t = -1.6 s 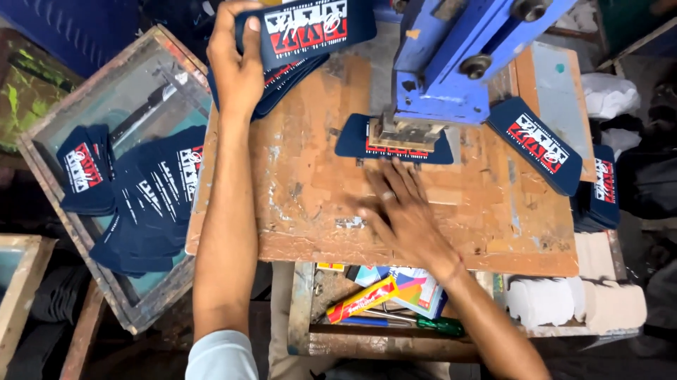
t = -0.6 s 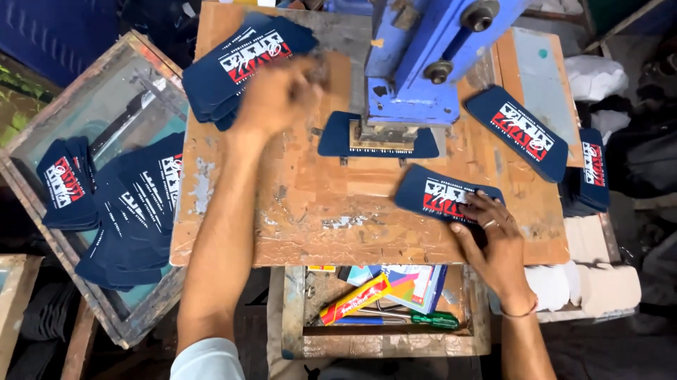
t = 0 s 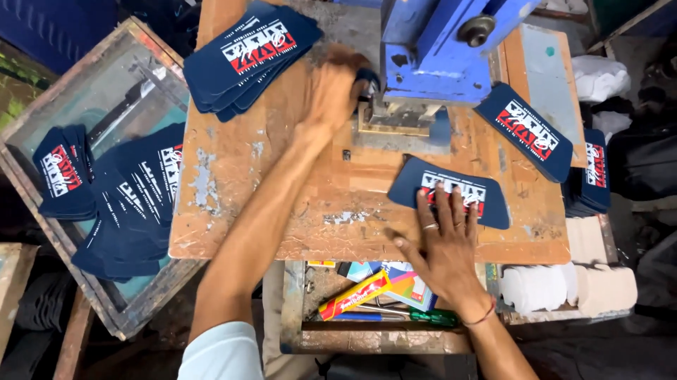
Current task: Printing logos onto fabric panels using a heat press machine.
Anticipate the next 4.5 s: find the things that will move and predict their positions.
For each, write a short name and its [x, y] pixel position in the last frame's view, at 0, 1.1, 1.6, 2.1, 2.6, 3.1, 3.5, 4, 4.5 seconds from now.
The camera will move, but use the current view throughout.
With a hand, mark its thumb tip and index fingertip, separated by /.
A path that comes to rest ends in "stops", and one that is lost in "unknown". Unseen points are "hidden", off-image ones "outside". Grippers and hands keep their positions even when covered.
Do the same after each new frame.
navy printed fabric panel: [402, 111] [265, 51] [261, 52] [261, 52] [261, 52] hidden hidden hidden hidden
navy printed fabric panel: [450, 194] [388, 141] [388, 141] [391, 133] [385, 109] [288, 20] [287, 15] [268, 22] [260, 49]
navy printed fabric panel: [526, 131] [526, 131] [523, 120] [463, 195] [463, 192] [386, 134] stops
navy printed fabric panel: hidden hidden hidden [527, 133] [527, 133] [527, 133] [527, 133] [516, 127] [448, 199]
left hand: [354, 91]/[355, 79] [280, 79]/[257, 41] [284, 86]/[258, 45] [345, 113]/[348, 93] [342, 81]/[343, 72] [227, 5]/outside [222, 2]/outside [210, 19]/[206, 1] [346, 119]/[344, 100]
right hand: [403, 236]/[428, 193] [453, 195]/[460, 169] [533, 157]/[538, 148] [430, 213]/[442, 198] [403, 227]/[433, 183] [327, 183]/[343, 139] [378, 239]/[381, 197] [537, 144]/[541, 138] [417, 221]/[428, 200]

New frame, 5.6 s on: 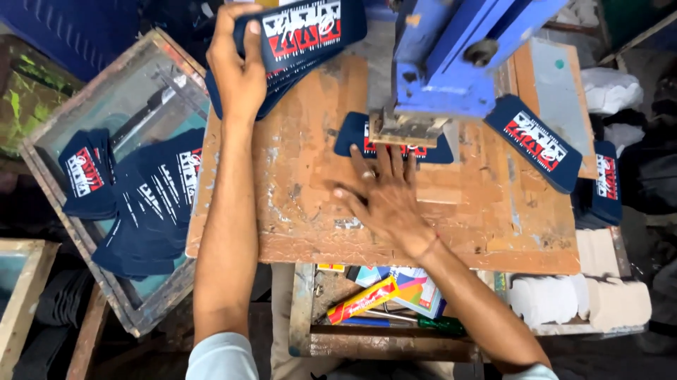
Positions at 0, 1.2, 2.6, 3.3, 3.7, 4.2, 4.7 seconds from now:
navy printed fabric panel: [301, 30] [270, 57] hidden hidden hidden hidden hidden
navy printed fabric panel: [394, 142] [391, 144] [290, 56] [286, 61] [286, 61] [286, 61] [276, 66]
navy printed fabric panel: [534, 141] [463, 205] [407, 142] [396, 148] stops
left hand: [251, 19]/[254, 10] [347, 117]/[347, 101] [258, 60]/[262, 34] [352, 140]/[330, 63] [319, 97]/[278, 38] [302, 102]/[258, 43] [280, 108]/[232, 53]
right hand: [341, 194]/[357, 151] [451, 222]/[462, 211] [371, 182]/[387, 147] [357, 197]/[369, 157] [356, 198]/[368, 159] [393, 240]/[398, 209] [393, 236]/[399, 209]

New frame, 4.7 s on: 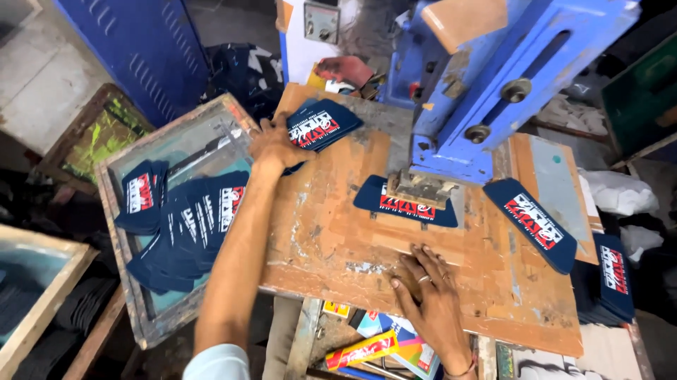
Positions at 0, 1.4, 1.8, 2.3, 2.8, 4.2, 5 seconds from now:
stack of navy printed fabric panels: [315, 131] [187, 152] [189, 146] stops
left hand: [312, 160]/[283, 114] [186, 187]/[187, 170] [217, 174]/[195, 152] [234, 214]/[224, 188] [317, 128]/[305, 117] [347, 150]/[345, 149] [340, 135]/[339, 127]
right hand: [396, 283]/[404, 259] [402, 278]/[410, 257] [396, 281]/[405, 260] [395, 279]/[404, 256] [395, 281]/[403, 258] [375, 274]/[387, 236] [544, 233]/[550, 227]

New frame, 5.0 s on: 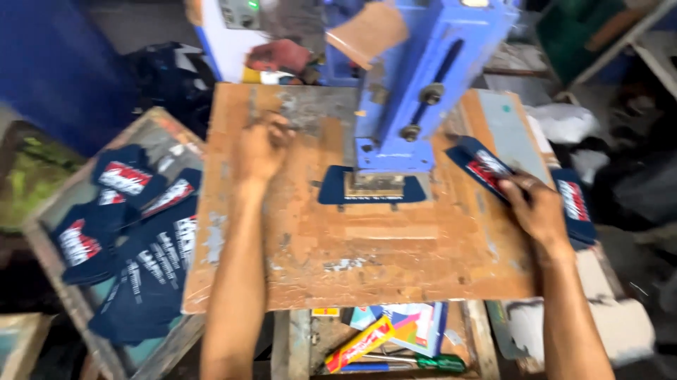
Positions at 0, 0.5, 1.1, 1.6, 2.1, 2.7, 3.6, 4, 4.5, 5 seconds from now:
navy printed fabric panel: [371, 190] [371, 190] [376, 182] [300, 118] [292, 105] [275, 116] [262, 132] [262, 132] hidden hidden
navy printed fabric panel: [484, 171] [458, 208] [455, 239] [443, 187] [368, 187] [370, 187] [371, 182] [287, 114] [264, 120] [261, 141]
navy printed fabric panel: hidden [486, 176] [486, 176] [486, 176] [486, 176] [482, 171] [448, 241] [466, 223] [370, 186] [367, 195]
left hand: [287, 132]/[283, 124] [315, 158]/[312, 139] [343, 164]/[343, 152] [271, 114]/[272, 109] [248, 101]/[249, 95] [237, 112]/[236, 100] [337, 167]/[334, 154] [268, 120]/[271, 107] [289, 145]/[259, 115] [319, 188]/[311, 171]
right hand: [506, 186]/[510, 179] [471, 233]/[474, 223] [434, 261]/[442, 243] [384, 222]/[409, 187] [333, 250]/[341, 207] [482, 195]/[499, 169] [422, 259]/[430, 237] [413, 255]/[439, 214] [326, 238]/[337, 195] [331, 260]/[340, 213]

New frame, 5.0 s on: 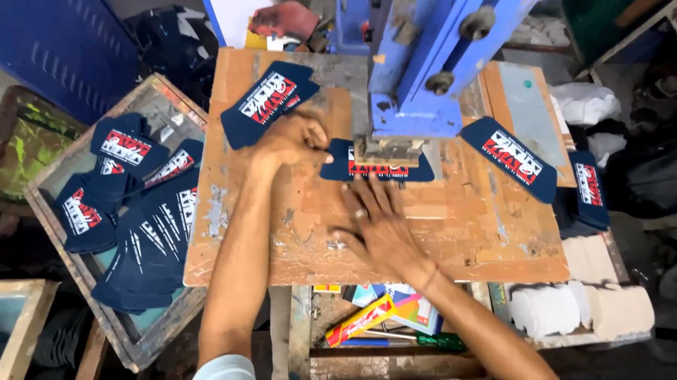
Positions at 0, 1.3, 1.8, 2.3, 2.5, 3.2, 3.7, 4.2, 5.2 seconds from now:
navy printed fabric panel: [377, 165] [376, 153] [376, 153] [376, 153] [376, 153] [376, 153] [382, 156] [320, 74] [286, 61]
navy printed fabric panel: [511, 158] [511, 158] [511, 158] [511, 158] [511, 158] [457, 209] [458, 211] [471, 188] [376, 161]
left hand: [327, 156]/[319, 137] [254, 134]/[231, 123] [177, 96]/[140, 86] outside [281, 49]/[247, 6] [311, 97]/[297, 62] [345, 134]/[343, 126] [292, 73]/[293, 65] [230, 50]/[234, 43]
right hand: [337, 230]/[348, 183] [376, 241]/[382, 208] [378, 234]/[384, 202] [389, 252]/[394, 234] [449, 218]/[452, 201] [471, 230]/[478, 214] [430, 229]/[438, 213] [407, 217]/[437, 180] [450, 202]/[460, 179]

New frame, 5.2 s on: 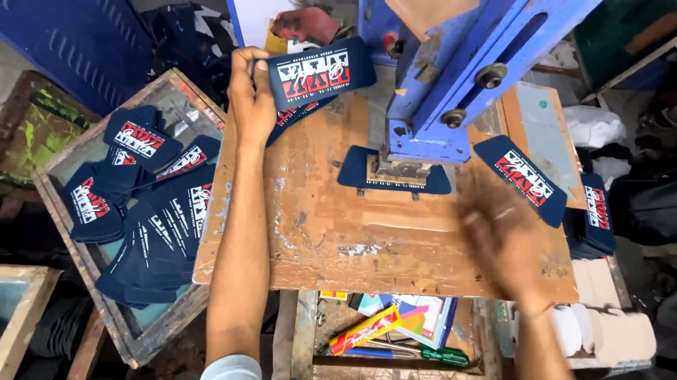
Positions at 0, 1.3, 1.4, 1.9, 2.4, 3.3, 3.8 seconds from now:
navy printed fabric panel: [314, 74] [271, 100] [271, 100] hidden hidden hidden hidden
navy printed fabric panel: [394, 175] [415, 150] [373, 130] [317, 66] [319, 60] [285, 99] [285, 99]
navy printed fabric panel: [521, 178] [465, 230] [477, 225] [398, 173] [394, 176] [397, 179] [415, 161]
left hand: [259, 60]/[263, 54] [374, 128]/[373, 119] [352, 114]/[359, 106] [275, 63]/[278, 55] [272, 59]/[274, 50] [354, 147]/[352, 137] [375, 123]/[381, 112]
right hand: [467, 220]/[477, 197] [415, 268]/[439, 227] [418, 254]/[446, 213] [343, 216]/[358, 175] [381, 275]/[386, 240] stops

